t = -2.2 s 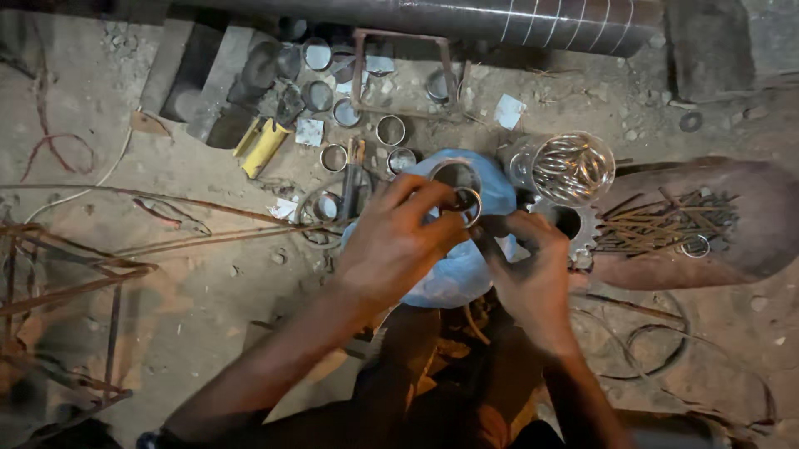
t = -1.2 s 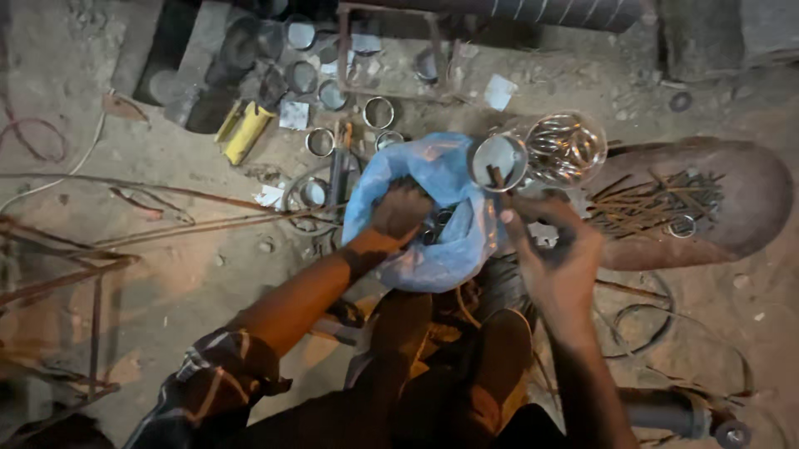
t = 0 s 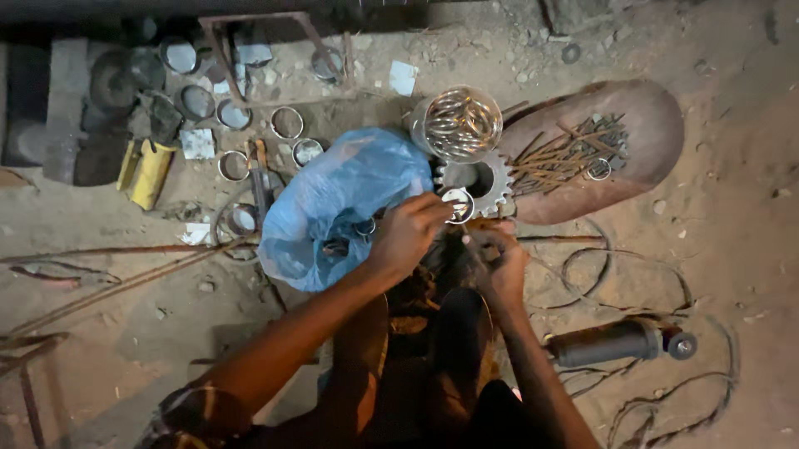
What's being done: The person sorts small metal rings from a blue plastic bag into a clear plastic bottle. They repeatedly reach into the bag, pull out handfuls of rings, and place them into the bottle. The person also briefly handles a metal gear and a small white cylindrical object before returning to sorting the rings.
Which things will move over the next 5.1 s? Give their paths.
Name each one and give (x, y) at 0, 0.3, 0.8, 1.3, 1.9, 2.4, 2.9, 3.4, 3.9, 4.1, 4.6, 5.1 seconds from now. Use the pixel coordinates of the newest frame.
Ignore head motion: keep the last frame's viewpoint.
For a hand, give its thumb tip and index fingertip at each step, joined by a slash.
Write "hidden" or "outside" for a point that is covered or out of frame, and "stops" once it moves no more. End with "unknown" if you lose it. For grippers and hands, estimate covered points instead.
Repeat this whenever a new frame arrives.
short rusty metal rod: hidden hidden hidden hidden hidden hidden hidden hidden hidden hidden (551, 199) (483, 234)
left hand: (443, 223)/(449, 213) (440, 226)/(451, 215) (440, 230)/(451, 213) (440, 226)/(453, 210) (441, 223)/(457, 206) (443, 219)/(458, 203) (444, 220)/(458, 200) (447, 220)/(458, 200) (457, 218)/(461, 209) (458, 218)/(461, 208) (455, 207)/(453, 198) (456, 207)/(458, 198)
right hand: (468, 240)/(471, 236) (470, 247)/(470, 233) (471, 239)/(476, 233) (465, 242)/(475, 238) (473, 235)/(474, 236) (473, 235)/(474, 234) (465, 228)/(466, 234) (471, 247)/(476, 241) (563, 193)/(569, 171) (548, 185)/(543, 170) (556, 216)/(558, 214) (496, 255)/(503, 247)

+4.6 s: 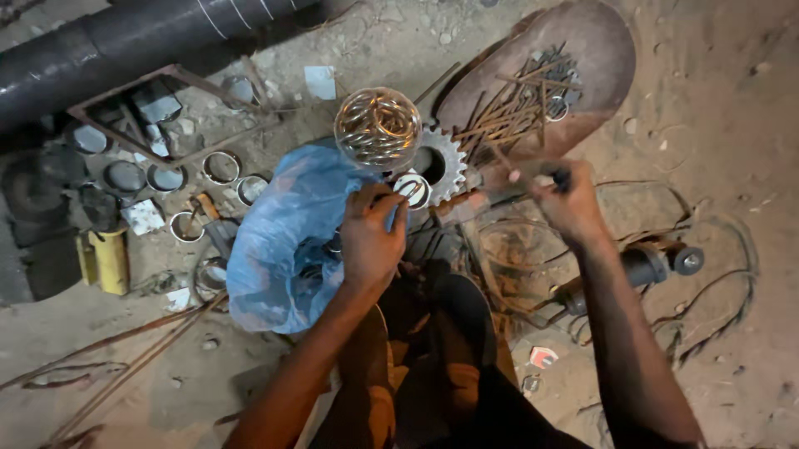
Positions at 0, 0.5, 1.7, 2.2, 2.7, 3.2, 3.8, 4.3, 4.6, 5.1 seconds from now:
short rusty metal rod: (504, 162) (446, 220) (426, 212) stops
right hand: (514, 179)/(515, 175) (464, 237)/(469, 227) (432, 216)/(432, 212) (433, 213)/(432, 217) (432, 214)/(428, 215) (432, 211)/(429, 211) (429, 215)/(434, 207) (430, 209)/(425, 214) (426, 216)/(427, 212) (428, 214)/(428, 222)

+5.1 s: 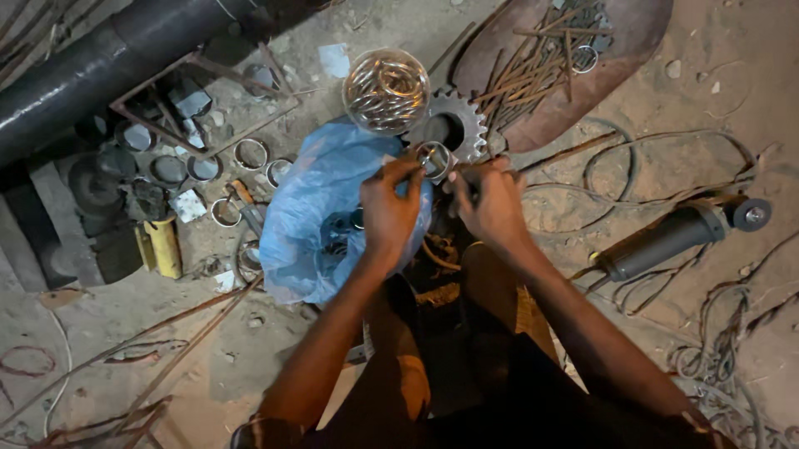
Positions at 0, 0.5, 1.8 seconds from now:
short rusty metal rod: (448, 173) (456, 182) (465, 181)
left hand: (421, 169)/(417, 161) (433, 185)/(428, 174) (434, 184)/(429, 172)

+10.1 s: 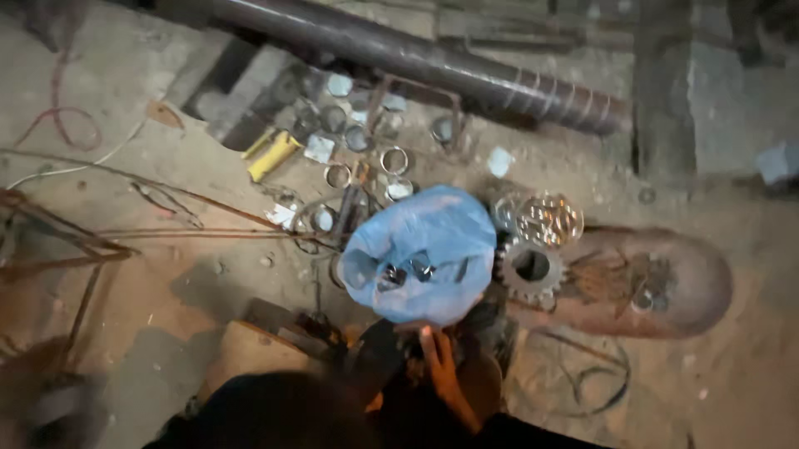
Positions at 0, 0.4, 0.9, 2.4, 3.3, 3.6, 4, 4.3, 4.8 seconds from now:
clear plastic bottle of rings: (542, 218) (542, 218) (542, 218) (542, 218) (542, 218) (542, 218) (515, 225) (519, 222) (529, 216)
left hand: (76, 369)/(62, 340) (403, 276)/(416, 264) (393, 284)/(406, 264) (406, 290)/(411, 276) (523, 228)/(523, 213) (519, 239)/(526, 224) (515, 262)/(514, 202) (530, 249)/(527, 209) (541, 234)/(546, 196)
right hand: (424, 337)/(420, 332) (444, 349)/(441, 329) (419, 282)/(408, 255) (444, 296)/(438, 286) (566, 237)/(573, 224) (554, 237)/(591, 203) (531, 204)/(546, 178) (521, 204)/(536, 175) (542, 205)/(551, 175)

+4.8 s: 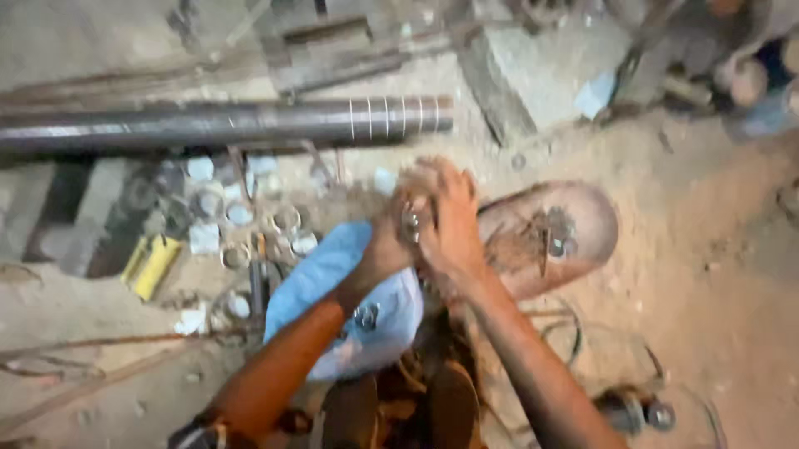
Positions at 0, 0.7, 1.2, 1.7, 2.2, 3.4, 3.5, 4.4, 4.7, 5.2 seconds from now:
clear plastic bottle of rings: (415, 218) (403, 213) (405, 214) hidden hidden hidden hidden (443, 196) (527, 184) (567, 105)
left hand: (433, 230)/(423, 194) (430, 236)/(424, 204) (434, 245)/(413, 201) (440, 235)/(439, 198) (385, 210)/(423, 202) (431, 248)/(429, 206) (430, 252)/(427, 211) (470, 218)/(448, 164) (516, 256)/(501, 147) (308, 283)/(308, 253)
right hand: (411, 206)/(407, 176) (388, 196)/(402, 187) (391, 203)/(400, 186) (376, 172)/(398, 174) (365, 185)/(392, 174) (381, 199)/(400, 192) (382, 200)/(400, 192) (417, 259)/(465, 200) (484, 211)/(526, 164) (537, 115)/(592, 80)

